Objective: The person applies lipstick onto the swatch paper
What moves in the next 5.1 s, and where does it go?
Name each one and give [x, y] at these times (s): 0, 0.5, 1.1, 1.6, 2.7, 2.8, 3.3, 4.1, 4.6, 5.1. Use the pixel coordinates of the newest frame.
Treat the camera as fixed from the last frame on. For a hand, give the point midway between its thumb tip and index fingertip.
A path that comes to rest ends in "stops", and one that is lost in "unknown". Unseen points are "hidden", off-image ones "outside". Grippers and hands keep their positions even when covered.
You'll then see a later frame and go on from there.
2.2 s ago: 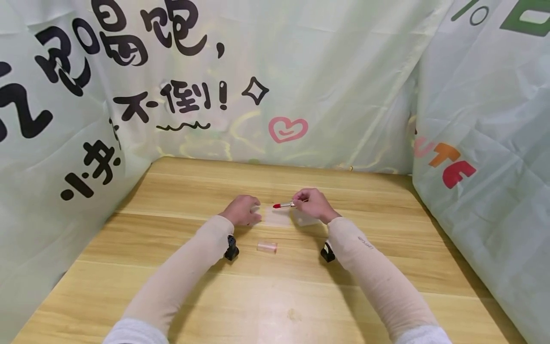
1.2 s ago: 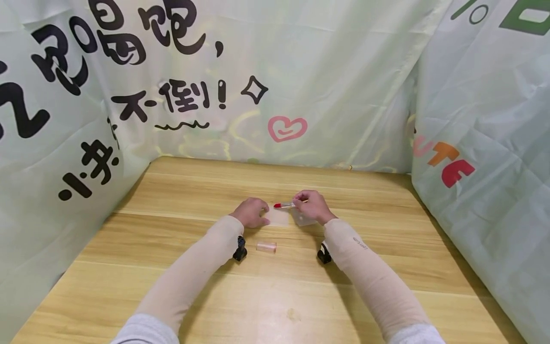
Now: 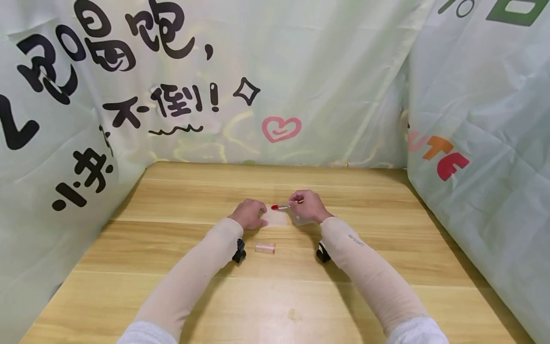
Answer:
red lipstick in silver tube: [287, 204] [287, 205] [287, 206] [288, 208] [289, 211] [289, 211] [290, 214] stops
right hand: [293, 204] [293, 204] [293, 206] [294, 207] [296, 210] [296, 211] [297, 212] stops

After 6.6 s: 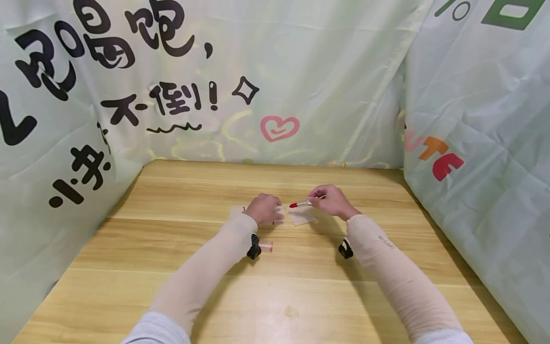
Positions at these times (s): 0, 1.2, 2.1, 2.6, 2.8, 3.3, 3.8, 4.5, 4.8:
red lipstick in silver tube: [307, 203] [316, 203] [313, 206] [313, 207] [313, 208] [314, 210] [315, 213] [317, 216] [318, 217]
left hand: [287, 212] [301, 220] stops
right hand: [313, 200] [323, 201] [320, 204] [320, 206] [320, 207] [322, 209] [323, 211] [325, 214] [326, 215]

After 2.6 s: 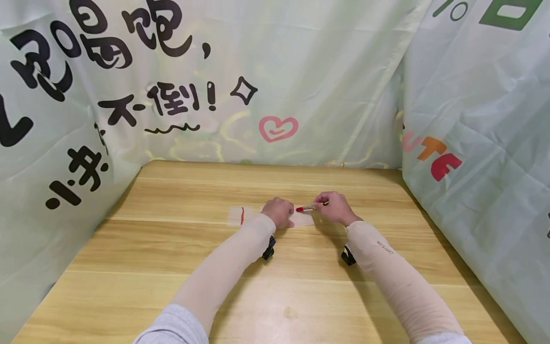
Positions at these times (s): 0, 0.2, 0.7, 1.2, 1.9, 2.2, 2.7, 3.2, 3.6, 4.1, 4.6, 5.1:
red lipstick in silver tube: [312, 207] [312, 208] [313, 210] [314, 213] [316, 216] [317, 217] [317, 218] [318, 218] [320, 216] [321, 213] [320, 210] [304, 207]
left hand: [298, 220] [298, 220] [298, 220] [298, 220] [297, 220] [297, 221] [298, 220] [298, 220] [297, 220] [299, 213] stops
right hand: [319, 207] [319, 207] [320, 209] [322, 211] [324, 214] [324, 215] [325, 216] [327, 215] [328, 214] [329, 211] [329, 210] [315, 207]

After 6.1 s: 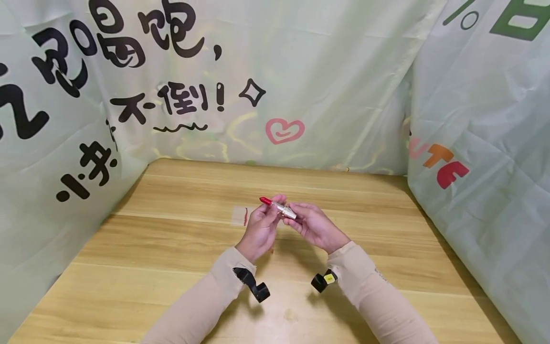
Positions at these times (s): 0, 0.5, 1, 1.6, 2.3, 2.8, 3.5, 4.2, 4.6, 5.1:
red lipstick in silver tube: [281, 208] [279, 207] [279, 208] [278, 212] [282, 210] [288, 206] [305, 211] [310, 226] stops
left hand: [285, 200] [280, 201] [278, 201] [274, 208] [278, 206] [281, 207] [280, 219] [272, 246] [272, 250] [272, 251]
right hand: [291, 207] [288, 206] [289, 207] [286, 216] [286, 214] [293, 209] [313, 212] [317, 228] stops

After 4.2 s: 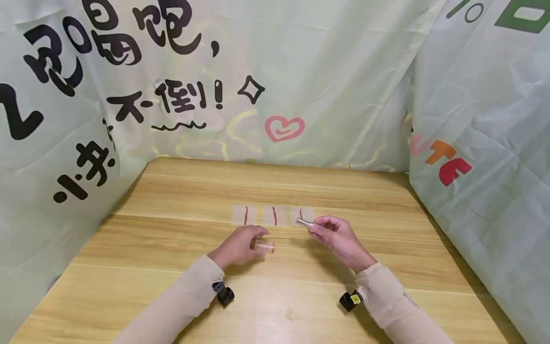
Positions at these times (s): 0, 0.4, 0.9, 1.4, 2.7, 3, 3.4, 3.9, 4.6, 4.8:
red lipstick in silver tube: [310, 226] [311, 226] [313, 225] [313, 221] [293, 224] [293, 224] [292, 225] [290, 225] [286, 229] [287, 231]
clear pink lipstick cap: [265, 247] [265, 247] [265, 247] [267, 239] [274, 224] [277, 224] [278, 227] stops
left hand: [272, 246] [273, 250] [272, 250] [274, 242] [284, 226] [285, 227] [287, 230] stops
right hand: [317, 227] [318, 229] [320, 228] [320, 222] [300, 224] [298, 225] [297, 225] [295, 226] [292, 231] [293, 233]

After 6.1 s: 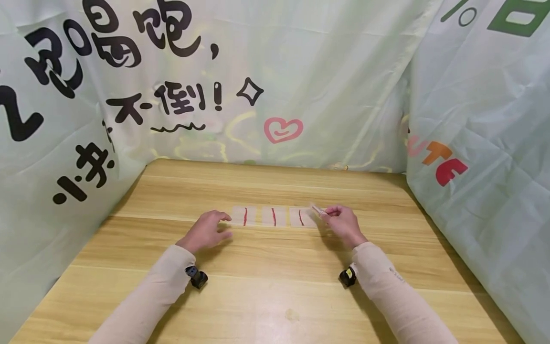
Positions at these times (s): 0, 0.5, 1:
left hand: [236, 229] [231, 236] [230, 240]

